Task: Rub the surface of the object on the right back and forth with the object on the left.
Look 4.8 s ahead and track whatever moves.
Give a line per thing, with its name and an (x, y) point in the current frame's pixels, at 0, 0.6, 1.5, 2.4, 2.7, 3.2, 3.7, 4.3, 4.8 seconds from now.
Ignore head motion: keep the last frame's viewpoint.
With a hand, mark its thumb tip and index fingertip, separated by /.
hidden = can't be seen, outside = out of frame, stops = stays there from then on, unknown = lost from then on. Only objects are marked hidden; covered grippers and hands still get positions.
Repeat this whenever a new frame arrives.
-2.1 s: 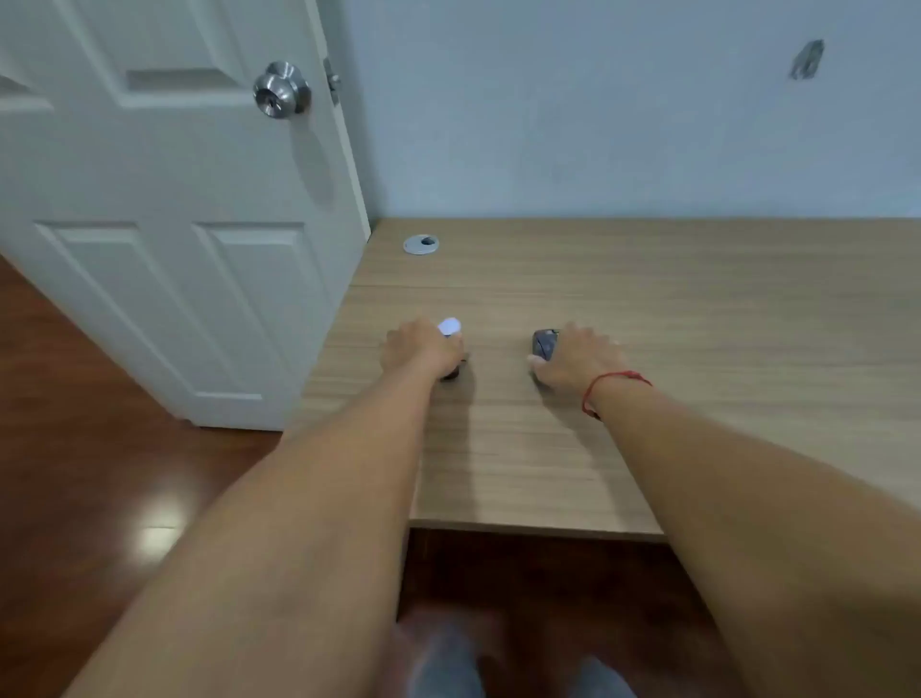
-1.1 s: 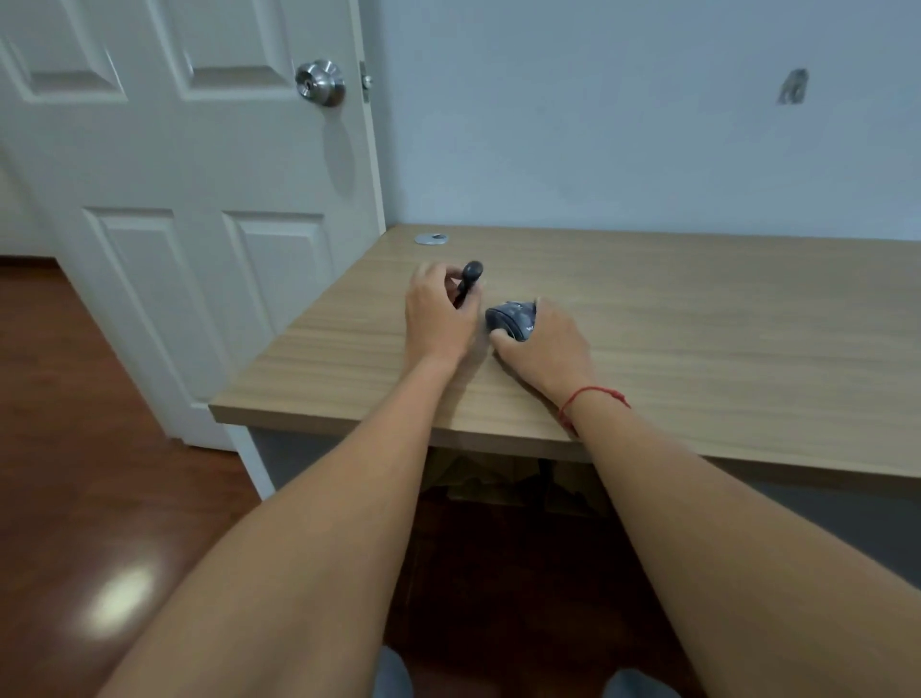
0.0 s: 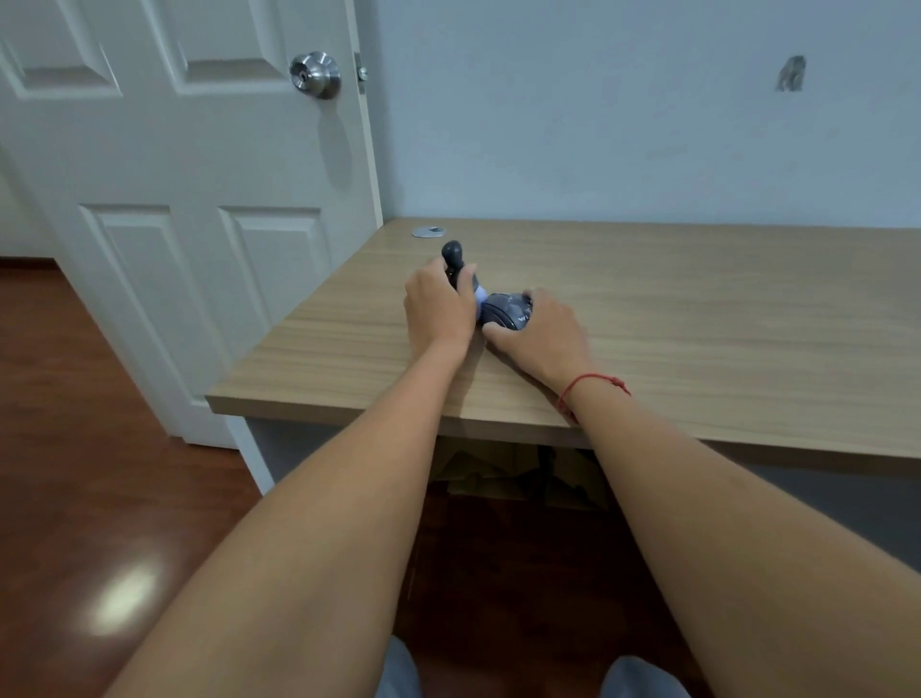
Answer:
black-handled brush with pale purple bristles: (460, 278) (486, 272) (483, 268) (460, 281) (459, 289) (462, 289) (472, 266) (464, 281) (457, 280)
left hand: (466, 259)/(457, 282) (486, 260)/(474, 282) (481, 251)/(470, 271) (463, 265)/(453, 283) (464, 270)/(460, 296) (471, 272)/(463, 297) (475, 249)/(464, 265) (470, 267)/(458, 278) (456, 263)/(445, 275)
right hand: (485, 324)/(512, 312) (482, 326)/(508, 324) (482, 320)/(508, 323) (510, 302)/(511, 329) (506, 292)/(514, 318) (506, 293)/(512, 321) (483, 311)/(511, 327) (488, 328)/(524, 299) (497, 328)/(527, 290)

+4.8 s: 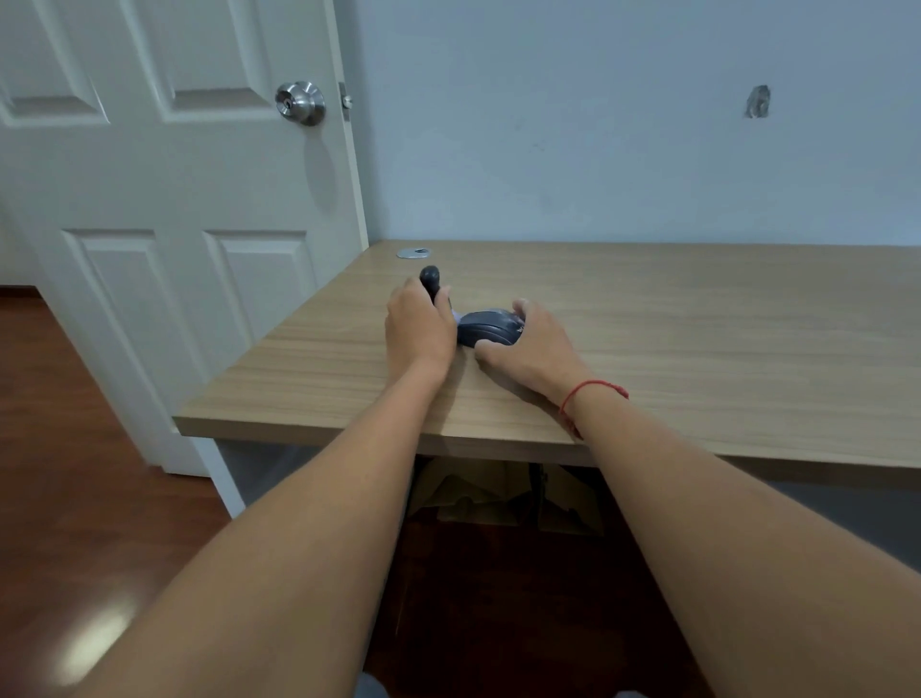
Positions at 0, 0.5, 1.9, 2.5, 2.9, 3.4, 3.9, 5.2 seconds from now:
black-handled brush with pale purple bristles: (437, 296) (448, 299) (441, 286) (437, 291) (446, 298) (459, 288) stops
left hand: (436, 279)/(426, 292) (454, 282)/(440, 303) (443, 273)/(437, 290) (436, 277)/(430, 293) (451, 284)/(440, 299) (462, 275)/(450, 299) (460, 282)/(451, 308) (458, 277)/(452, 300)
right hand: (478, 344)/(508, 305) (468, 349)/(496, 326) (475, 342)/(503, 312) (501, 317)/(538, 304) (456, 341)/(510, 331) (463, 343)/(512, 333) (449, 345)/(502, 334) (462, 355)/(494, 326)

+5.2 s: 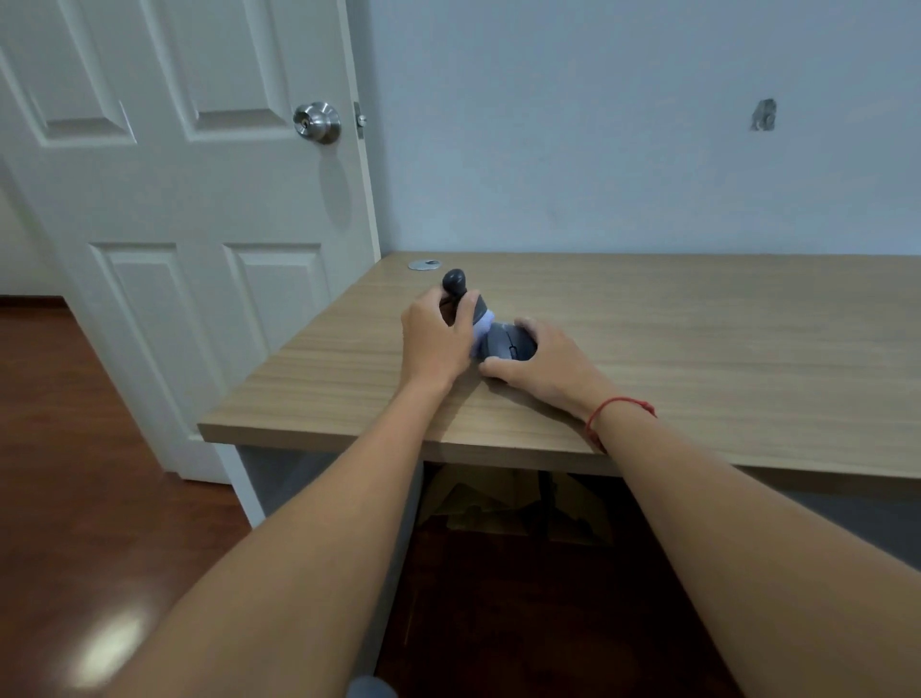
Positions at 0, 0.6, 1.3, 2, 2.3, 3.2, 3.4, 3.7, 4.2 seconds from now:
black-handled brush with pale purple bristles: (466, 304) (487, 296) (456, 307) (471, 302) (461, 305) (460, 308) (469, 298) (452, 304) (468, 297)
left hand: (468, 290)/(462, 312) (491, 287)/(481, 302) (460, 298)/(451, 309) (472, 289)/(465, 307) (461, 289)/(456, 308) (469, 298)/(459, 318) (474, 288)/(466, 312) (455, 294)/(452, 314) (474, 289)/(467, 312)
right hand: (471, 366)/(502, 337) (478, 366)/(501, 332) (478, 368)/(510, 321) (482, 362)/(505, 331) (488, 360)/(512, 326) (483, 360)/(512, 326) (491, 357)/(510, 323) (488, 360)/(524, 312) (506, 359)/(511, 323)

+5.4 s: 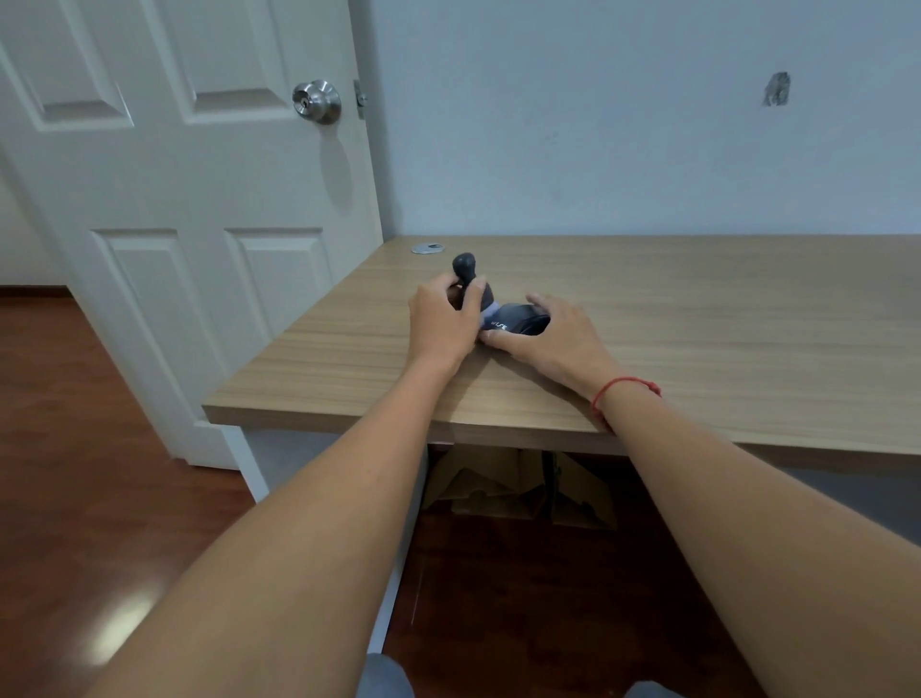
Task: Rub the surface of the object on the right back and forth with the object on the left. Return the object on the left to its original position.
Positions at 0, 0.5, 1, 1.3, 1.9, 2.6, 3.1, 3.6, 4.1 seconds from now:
black-handled brush with pale purple bristles: (472, 291) (475, 281) (480, 289) (488, 285) (519, 288) (520, 289) (516, 296) (475, 291) (462, 304)
dark gray computer mouse: (515, 322) (515, 325) (514, 325) (514, 328) (511, 336) (512, 341) (511, 343) (515, 328) (520, 300)
left hand: (479, 277)/(476, 299) (479, 272)/(482, 282) (483, 275)/(483, 290) (492, 270)/(489, 284) (530, 286)/(533, 276) (533, 285)/(528, 281) (528, 293)/(532, 289) (485, 295)/(477, 294) (484, 320)/(465, 319)
right hand: (481, 336)/(525, 302) (489, 339)/(534, 289) (490, 338)/(535, 288) (490, 339)/(534, 289) (498, 353)/(523, 296) (500, 353)/(521, 303) (499, 355)/(525, 302) (502, 343)/(513, 302) (512, 309)/(523, 284)

